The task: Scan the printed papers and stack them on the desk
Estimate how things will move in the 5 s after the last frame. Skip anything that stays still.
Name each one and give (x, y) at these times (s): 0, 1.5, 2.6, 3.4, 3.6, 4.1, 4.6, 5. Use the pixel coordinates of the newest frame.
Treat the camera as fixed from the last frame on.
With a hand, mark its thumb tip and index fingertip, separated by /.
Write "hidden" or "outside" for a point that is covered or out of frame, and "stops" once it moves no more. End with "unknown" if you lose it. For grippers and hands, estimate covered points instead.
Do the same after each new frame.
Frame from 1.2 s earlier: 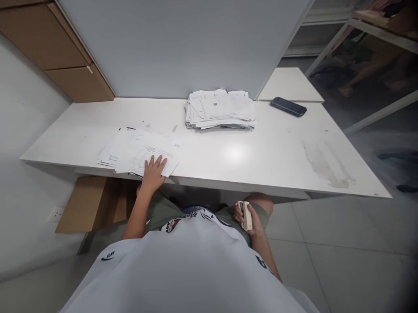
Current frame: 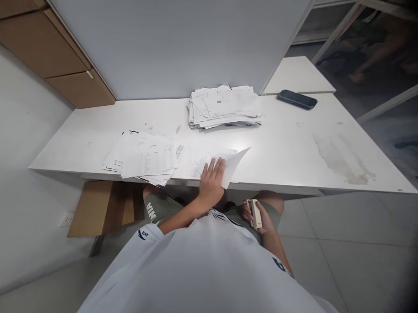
cream handheld scanner: (255, 214) (265, 211) (258, 198) (252, 198) (251, 198) (250, 203) stops
printed sheet with oval stamp: (219, 165) (231, 170) (233, 170) (226, 168) stops
left hand: (216, 183)/(226, 162) (225, 183)/(221, 183) (208, 183)/(220, 170) (215, 182)/(216, 165) (209, 177)/(216, 166) (197, 175)/(213, 165) (208, 175)/(213, 165) (214, 179)/(214, 168)
right hand: (255, 200)/(245, 204) (274, 203)/(258, 194) (249, 197)/(251, 190) (244, 197)/(253, 178) (244, 197)/(247, 184) (245, 197)/(245, 188) stops

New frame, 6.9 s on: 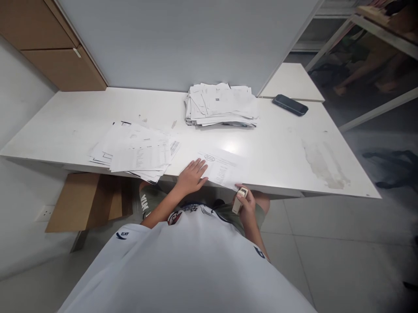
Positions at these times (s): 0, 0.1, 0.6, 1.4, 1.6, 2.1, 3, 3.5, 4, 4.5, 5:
cream handheld scanner: (239, 200) (239, 199) (239, 199) (238, 199) (238, 199) (238, 199) (246, 198) (244, 201) (226, 195) stops
printed sheet with oval stamp: (221, 167) (221, 166) (221, 166) (221, 167) (221, 167) (220, 167) (220, 166) (217, 159) (217, 163) stops
left hand: (207, 178)/(208, 167) (207, 177)/(207, 166) (207, 178)/(207, 166) (207, 178)/(207, 166) (206, 178)/(208, 166) (206, 178)/(207, 167) (215, 185)/(216, 163) (217, 171)/(229, 165) (217, 180)/(230, 174) stops
right hand: (237, 194)/(237, 186) (237, 194)/(237, 186) (237, 194)/(237, 186) (236, 192)/(237, 186) (237, 192)/(237, 186) (237, 192)/(237, 186) (243, 194)/(243, 185) (247, 189)/(240, 187) (230, 178)/(221, 185) (233, 178)/(224, 183) (233, 178)/(225, 183)

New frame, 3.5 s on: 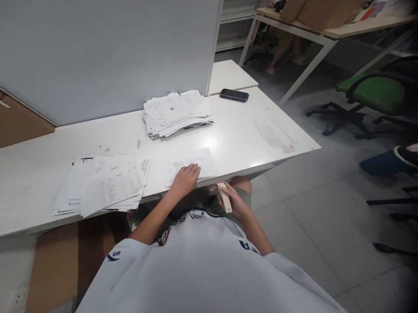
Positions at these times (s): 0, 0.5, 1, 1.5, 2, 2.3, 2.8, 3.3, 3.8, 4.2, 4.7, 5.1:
cream handheld scanner: (225, 197) (208, 198) (208, 197) (209, 195) (208, 196) (208, 196) (209, 197) (209, 199) (209, 196) (206, 197) (212, 196) (225, 201)
printed sheet with oval stamp: (190, 166) (192, 170) (192, 172) (192, 171) (192, 172) (192, 171) (191, 172) (192, 173) (193, 169) (181, 174) (163, 111) (175, 113)
left hand: (194, 177)/(202, 168) (198, 186)/(207, 175) (200, 188)/(209, 177) (197, 187)/(207, 176) (198, 188)/(207, 176) (198, 187)/(208, 176) (200, 188)/(208, 176) (199, 188)/(207, 176) (196, 187)/(206, 175) (176, 181)/(193, 168) (165, 122)/(170, 107) (179, 126)/(179, 117)
right hand: (223, 185)/(218, 185) (206, 181)/(201, 190) (208, 180)/(203, 187) (209, 179)/(204, 187) (209, 179)/(204, 187) (208, 180)/(204, 187) (207, 181)/(203, 188) (207, 181)/(204, 189) (206, 182)/(204, 189) (203, 181)/(198, 188) (212, 182)/(206, 187) (225, 189)/(221, 192)

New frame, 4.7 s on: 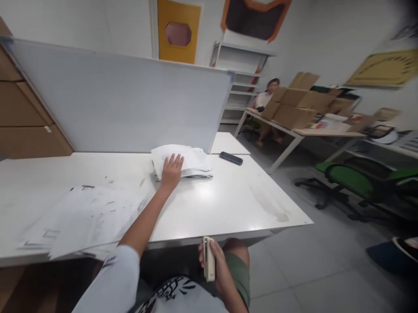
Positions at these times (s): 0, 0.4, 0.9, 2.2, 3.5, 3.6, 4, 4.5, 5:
cream handheld scanner: (209, 258) (223, 270) (213, 268) (208, 246) (247, 242) (249, 242) (231, 265) (200, 279) (208, 263)
printed sheet with oval stamp: (178, 160) (185, 162) (191, 163) stops
printed sheet with table: (91, 224) (91, 224) (91, 224) (165, 225) (220, 210) (223, 209) (220, 211) stops
printed sheet with table: hidden hidden hidden (95, 233) (167, 225) (168, 227) (168, 226) (171, 229) (169, 234)
left hand: (177, 169)/(184, 158) (186, 173)/(188, 166) (161, 207)/(159, 194) (96, 251)/(106, 236) (173, 244)/(181, 236) (171, 245)/(181, 238) (167, 245)/(178, 234) (168, 250)/(179, 237) (159, 260)/(178, 242)
right hand: (211, 240)/(203, 245) (225, 252)/(219, 256) (211, 249)/(206, 252) (197, 237)/(189, 229) unknown

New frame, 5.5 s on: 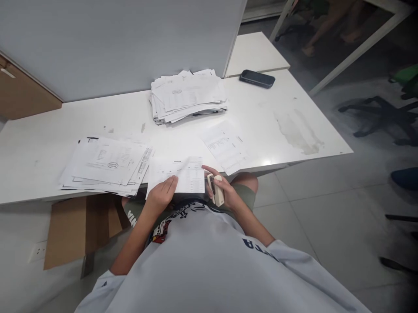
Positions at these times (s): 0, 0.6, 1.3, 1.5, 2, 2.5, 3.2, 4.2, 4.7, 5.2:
cream handheld scanner: (216, 190) (210, 200) (195, 198) (195, 197) (192, 196) (194, 193) (207, 194) (247, 208) (248, 208) (254, 213)
printed sheet with table: (226, 147) (226, 147) (226, 147) (226, 147) (226, 147) (226, 147) (226, 147) (226, 147) (226, 147) (206, 176)
printed sheet with table: (176, 175) (173, 166) (174, 169) (173, 167) (171, 172) (171, 171) (180, 150) (189, 93) (191, 91) (194, 94)
left hand: (170, 188)/(180, 177) (174, 180)/(180, 165) (177, 183)/(184, 171) (176, 183)/(184, 172) (169, 186)/(185, 176) (169, 187)/(183, 177) (164, 156)/(180, 147) (191, 111)/(190, 97) (199, 111)/(199, 92) (191, 180)/(201, 171)
right hand: (214, 180)/(203, 168) (204, 186)/(200, 186) (189, 179)/(186, 189) (189, 181)/(186, 184) (187, 178)/(183, 177) (188, 175)/(182, 177) (207, 179)/(197, 179) (253, 198)/(244, 196) (256, 198)/(246, 196) (259, 203)/(249, 202)

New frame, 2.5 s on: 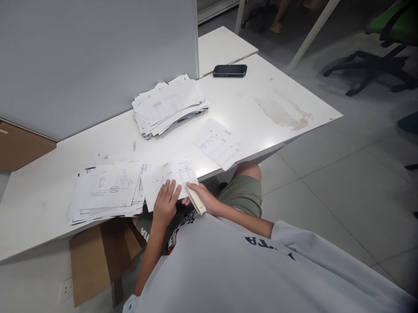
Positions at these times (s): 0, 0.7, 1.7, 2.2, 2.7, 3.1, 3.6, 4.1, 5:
cream handheld scanner: (196, 199) (207, 197) (255, 199) (256, 199) (263, 203) (261, 203) (261, 203) (257, 202) (248, 190)
printed sheet with table: (219, 143) (219, 143) (219, 143) (219, 143) (204, 178) (121, 186) (126, 192) (124, 189) (211, 162)
printed sheet with table: (170, 182) (173, 160) (169, 104) (170, 101) (174, 103) stops
left hand: (171, 198)/(181, 186) (158, 171)/(170, 159) (175, 120)/(171, 107) (182, 118)/(177, 101) (190, 186)/(198, 175) (104, 205)/(108, 189) (134, 206)/(120, 196) (145, 201)/(136, 189) (192, 183)/(182, 169)
right hand: (185, 183)/(181, 186) (203, 183)/(195, 184) (258, 187)/(249, 187) (261, 187)/(251, 187) (265, 191)/(255, 192) (263, 192)/(254, 193) (263, 192)/(254, 193) (260, 190)/(252, 190) (241, 180)/(244, 169)

